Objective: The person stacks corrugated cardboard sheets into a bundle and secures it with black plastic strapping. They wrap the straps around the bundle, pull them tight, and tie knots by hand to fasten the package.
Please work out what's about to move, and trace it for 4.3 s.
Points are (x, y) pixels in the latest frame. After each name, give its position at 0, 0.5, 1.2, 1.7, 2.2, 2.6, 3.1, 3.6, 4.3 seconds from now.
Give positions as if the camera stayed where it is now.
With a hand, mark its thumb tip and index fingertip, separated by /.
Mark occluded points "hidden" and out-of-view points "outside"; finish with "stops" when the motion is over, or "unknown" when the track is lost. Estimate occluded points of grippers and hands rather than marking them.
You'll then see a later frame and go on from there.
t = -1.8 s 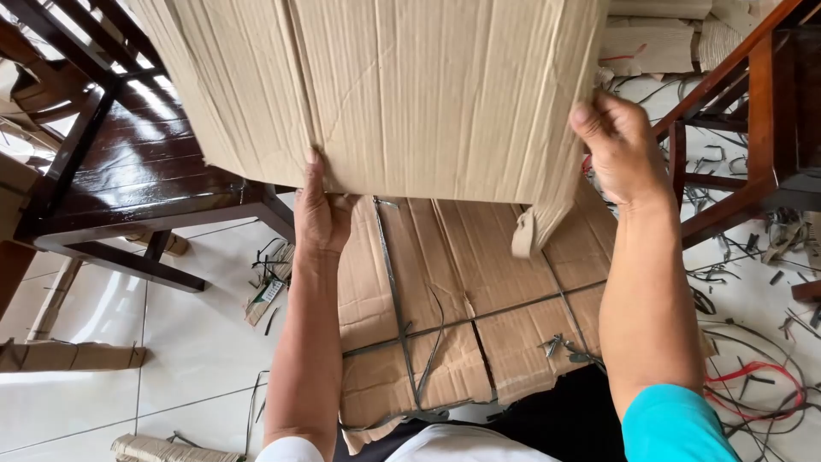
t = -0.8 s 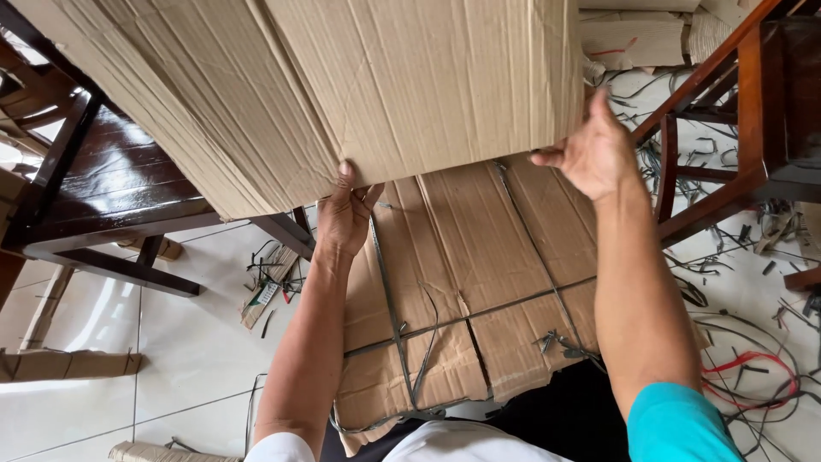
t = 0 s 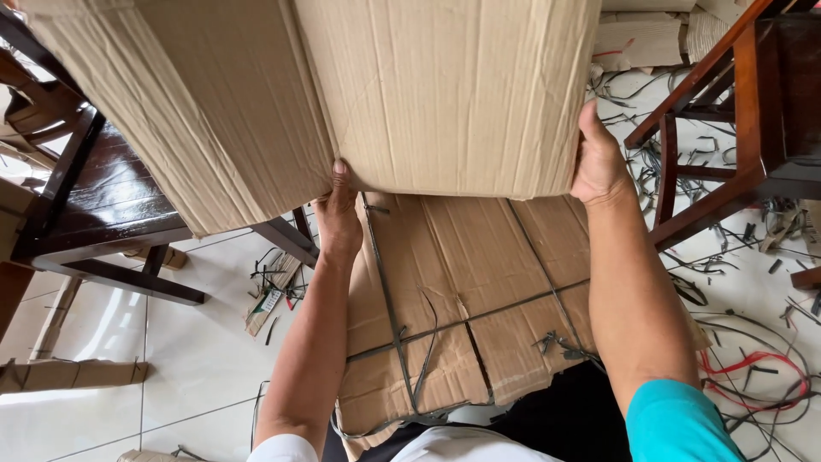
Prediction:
corrugated cardboard sheet: (340, 96) (386, 78) (333, 76) (349, 81) (359, 68) (398, 70) (366, 75) (330, 78) (376, 79)
left hand: (341, 160)/(334, 146) (332, 161)/(332, 164) (325, 156)/(348, 171) (298, 166)/(296, 187) (313, 158)/(267, 186) (324, 152)/(269, 163) (324, 158)/(281, 181) (294, 174)/(278, 188) (343, 161)/(341, 174)
right hand: (590, 101)/(539, 84) (624, 55)/(650, 51) (561, 90)/(574, 100) (522, 143)/(534, 138) (548, 96)/(562, 72) (576, 87)/(608, 63) (554, 105)/(552, 87) (509, 116)/(534, 82) (538, 117)/(543, 121)

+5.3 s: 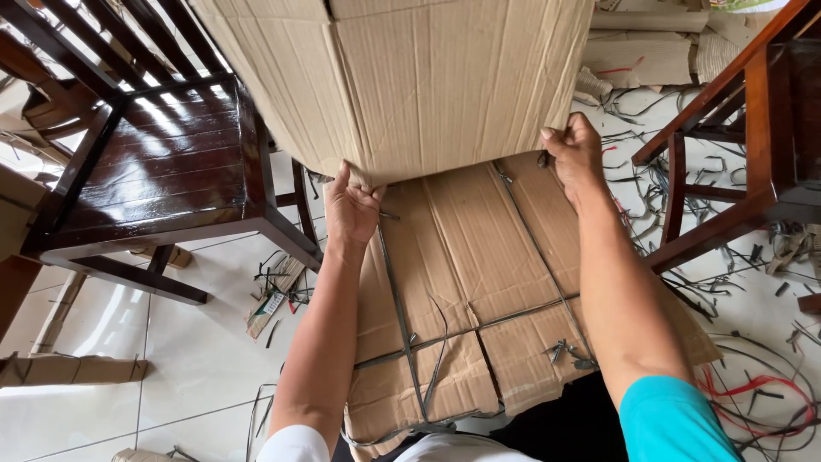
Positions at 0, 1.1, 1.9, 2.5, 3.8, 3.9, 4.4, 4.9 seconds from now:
corrugated cardboard sheet: (404, 80) (397, 70) (406, 66) stops
left hand: (347, 170)/(355, 165) (368, 142)/(291, 149) (371, 141)/(293, 145) (374, 137)/(301, 141) (357, 131)/(296, 139) (360, 134)/(296, 140) (370, 137)/(301, 142) (346, 124)/(332, 132)
right hand: (540, 127)/(551, 125) (565, 101)/(555, 121) (574, 80)/(563, 95) (562, 72)/(556, 81) (570, 50)/(576, 65) (571, 48)/(576, 64) (562, 62)/(572, 41) (561, 44)/(551, 79)

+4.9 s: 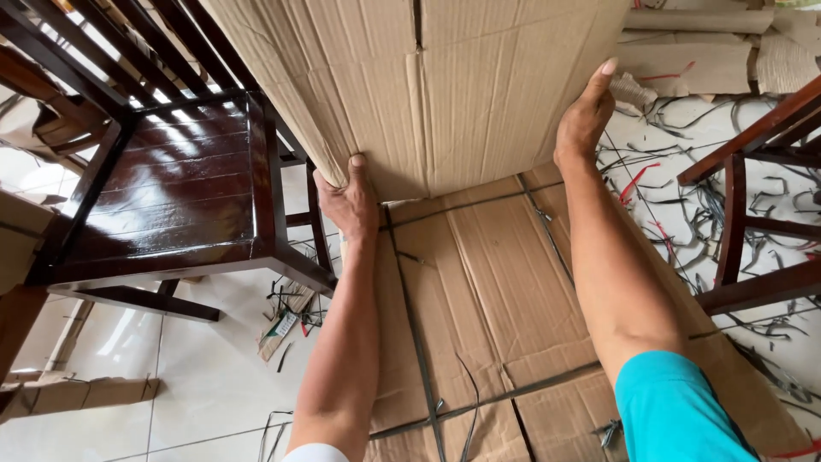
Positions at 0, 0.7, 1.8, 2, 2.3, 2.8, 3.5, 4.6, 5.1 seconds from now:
corrugated cardboard sheet: (434, 87) (437, 89) (437, 107) (439, 96) (440, 100) (438, 117) (448, 131) hidden hidden
left hand: (357, 158)/(341, 162) (313, 166)/(340, 177) (398, 169)/(332, 167) (399, 164)/(342, 166) (395, 165)/(339, 167) (372, 167)/(303, 155) (365, 185)/(329, 174) unknown
right hand: (614, 65)/(598, 104) (622, 63)/(603, 48) (607, 89)/(606, 72) (587, 86)/(603, 71) (594, 83)/(580, 96) (548, 129)/(623, 105) (463, 171)/(464, 129) unknown

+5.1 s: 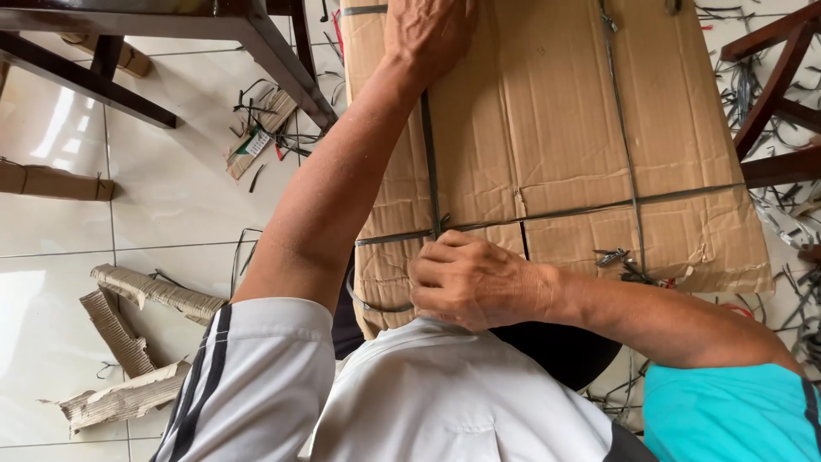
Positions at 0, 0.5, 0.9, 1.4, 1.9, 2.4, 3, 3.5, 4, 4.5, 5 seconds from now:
black plastic strap: (400, 305) (476, 169) outside outside outside outside outside outside outside hidden hidden
right hand: (419, 302)/(434, 293) (480, 159)/(489, 169) outside outside outside unknown

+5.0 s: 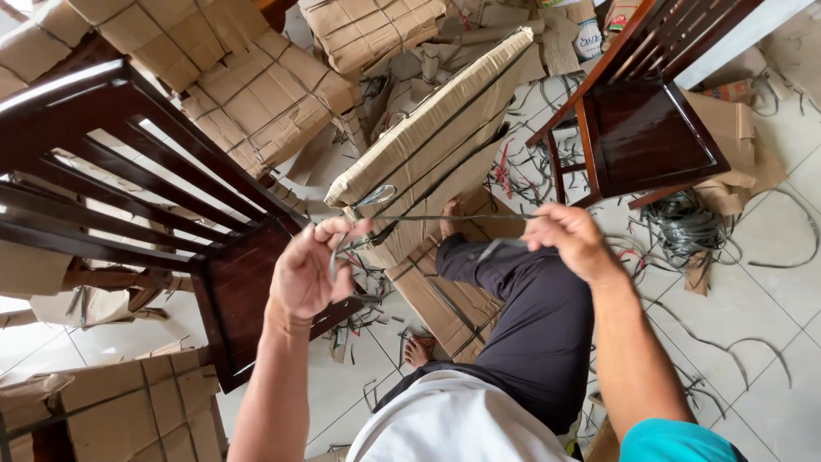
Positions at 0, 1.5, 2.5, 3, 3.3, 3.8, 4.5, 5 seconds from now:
black plastic strap: (443, 217) (443, 67) (408, 130) stops
left hand: (324, 238)/(351, 227) (328, 156)/(330, 154) (308, 241)/(313, 248) (338, 243)/(340, 248) (343, 245)/(346, 250) (349, 244)/(350, 249) (329, 243)/(332, 246) (343, 266)/(345, 269)
right hand: (533, 225)/(528, 235) (543, 55)/(531, 68) (524, 136)/(509, 152) (534, 100)/(519, 102) (525, 126)/(515, 123) (536, 121)/(523, 116) (523, 115)/(517, 122) (525, 142)/(515, 148)

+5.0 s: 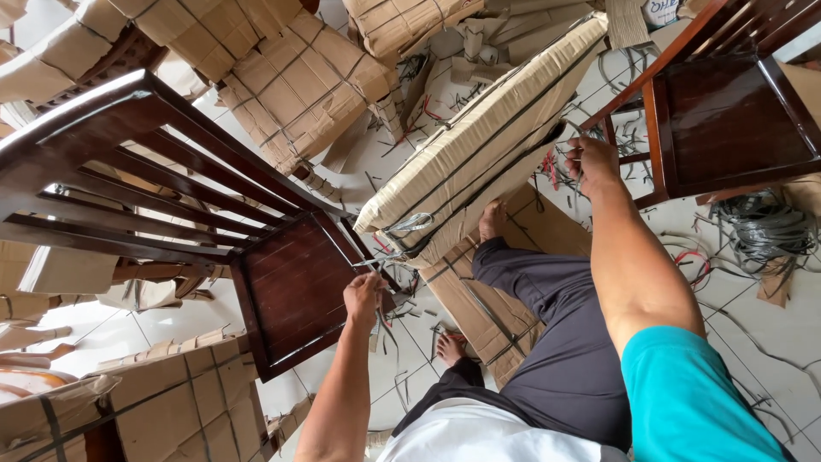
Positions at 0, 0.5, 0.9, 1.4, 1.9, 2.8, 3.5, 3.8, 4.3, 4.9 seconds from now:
black plastic strap: (446, 126) (409, 282) (432, 285) (390, 255) (398, 268) (413, 275) (420, 277) (410, 272) (419, 260) (414, 263)
left hand: (374, 272)/(376, 275) (406, 288)/(411, 289) (402, 278)/(405, 280) (367, 275)/(374, 279) (404, 276)/(411, 281) (407, 267)/(411, 272) (406, 272)/(407, 275) (412, 278)/(414, 281) (425, 256)/(404, 260) (425, 253)/(406, 268)
right hand: (582, 140)/(570, 147) (521, 194)/(518, 203) (454, 252)/(442, 249) (407, 264)/(413, 279) (387, 260)/(399, 277) (410, 298)/(415, 297) (435, 261)/(436, 272) (402, 267)/(403, 280) (407, 272)/(413, 274) (422, 292)/(412, 283)

